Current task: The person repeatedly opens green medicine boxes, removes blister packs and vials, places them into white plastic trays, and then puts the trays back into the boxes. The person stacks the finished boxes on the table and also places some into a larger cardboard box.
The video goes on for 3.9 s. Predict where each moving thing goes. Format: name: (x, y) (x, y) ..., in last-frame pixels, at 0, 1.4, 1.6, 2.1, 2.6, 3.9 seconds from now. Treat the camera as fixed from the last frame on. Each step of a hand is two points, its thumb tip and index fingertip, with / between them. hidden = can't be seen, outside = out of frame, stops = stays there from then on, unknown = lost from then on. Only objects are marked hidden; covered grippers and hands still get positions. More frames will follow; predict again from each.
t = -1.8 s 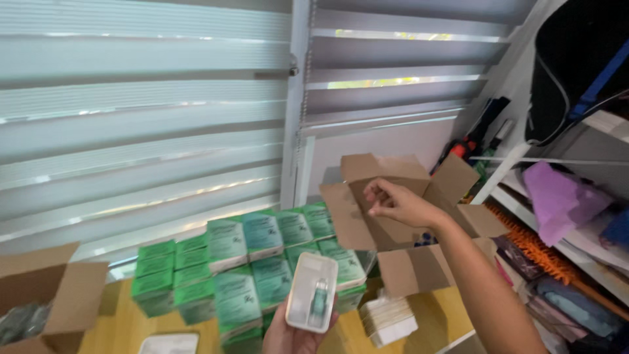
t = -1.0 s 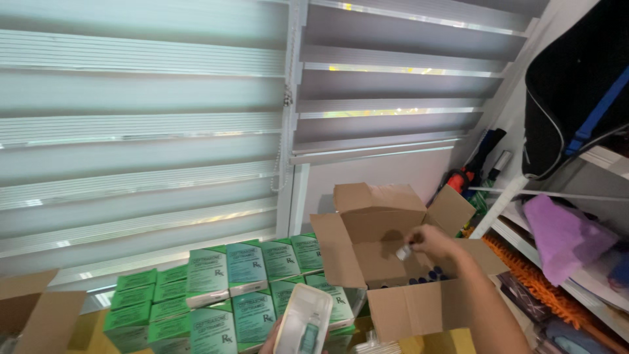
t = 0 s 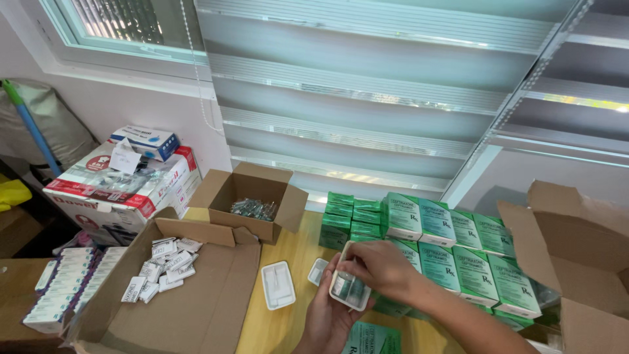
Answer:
white plastic tray with ampoule: (351, 285) (264, 307) (254, 317) (241, 300) (265, 301) (393, 324)
small glass vial with dark cap: (344, 282) (257, 307) (247, 318) (235, 305) hidden hidden
folded white paper leaflet: hidden hidden hidden (234, 267) (261, 300) (387, 322)
left hand: (325, 272)/(344, 255) (251, 308)/(255, 291) (243, 316)/(243, 299) (231, 308)/(230, 292) (260, 307)/(258, 289) outside/(381, 333)
right hand: (341, 266)/(346, 261) (204, 268)/(204, 262) (175, 275)/(176, 264) (237, 256)/(233, 253) (269, 296)/(272, 286) (396, 318)/(396, 302)

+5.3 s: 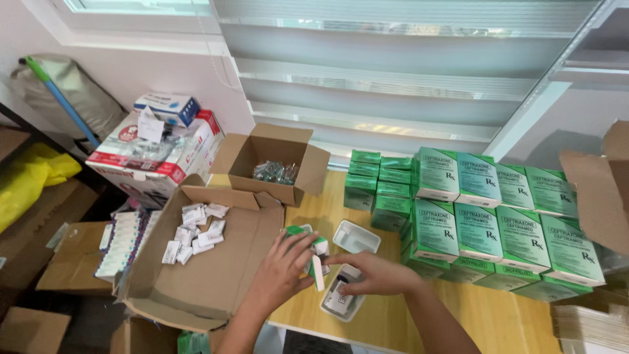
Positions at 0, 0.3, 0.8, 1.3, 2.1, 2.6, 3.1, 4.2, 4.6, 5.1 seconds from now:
white plastic tray with ampoule: (344, 293) (336, 287) (344, 294) (342, 287) (348, 273) (334, 251) (333, 250) (327, 256) hidden hidden
folded white paper leaflet: (339, 299) (332, 292) (341, 301) (339, 291) (346, 274) (328, 254) (326, 253) hidden hidden hidden
green medicine box: (306, 250) (299, 238) (304, 244) (304, 251) (304, 250) (299, 253) (304, 252) (330, 260) (333, 262) (335, 264)
left hand: (314, 276)/(312, 247) (302, 257)/(292, 219) (305, 263)/(301, 256) (307, 267)/(306, 266) (313, 271)/(295, 263) (310, 267)/(315, 264) (324, 266)/(324, 263) (333, 270)/(327, 235) (343, 283)/(341, 245) (330, 260)/(343, 244)
right hand: (340, 292)/(321, 262) (335, 290)/(311, 259) (341, 295)/(316, 260) (341, 287)/(324, 233) (347, 269)/(336, 244) (332, 252)/(337, 240) (328, 250)/(335, 237) (331, 287)/(340, 236) (330, 289)/(337, 240) (329, 289)/(339, 241)

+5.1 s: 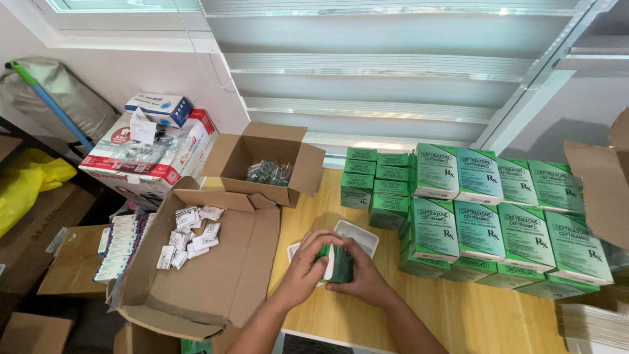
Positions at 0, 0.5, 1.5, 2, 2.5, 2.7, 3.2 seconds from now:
green medicine box: (333, 263) (339, 264) (333, 200) (357, 203) stops
empty white plastic tray: (358, 239) (358, 239) (352, 238) (355, 239) (348, 244) (331, 253) (331, 258)
left hand: (326, 260)/(339, 244) (326, 267)/(338, 233) (334, 209)/(325, 190) (352, 216)/(357, 192) (340, 234)/(332, 210) (282, 265)/(269, 246) (195, 319)/(186, 307)
right hand: (328, 288)/(337, 238) (328, 287)/(338, 240) (361, 242)/(369, 225) (361, 241)/(367, 230) (349, 262)/(353, 255) (332, 265)/(341, 257) (246, 241)/(246, 235)

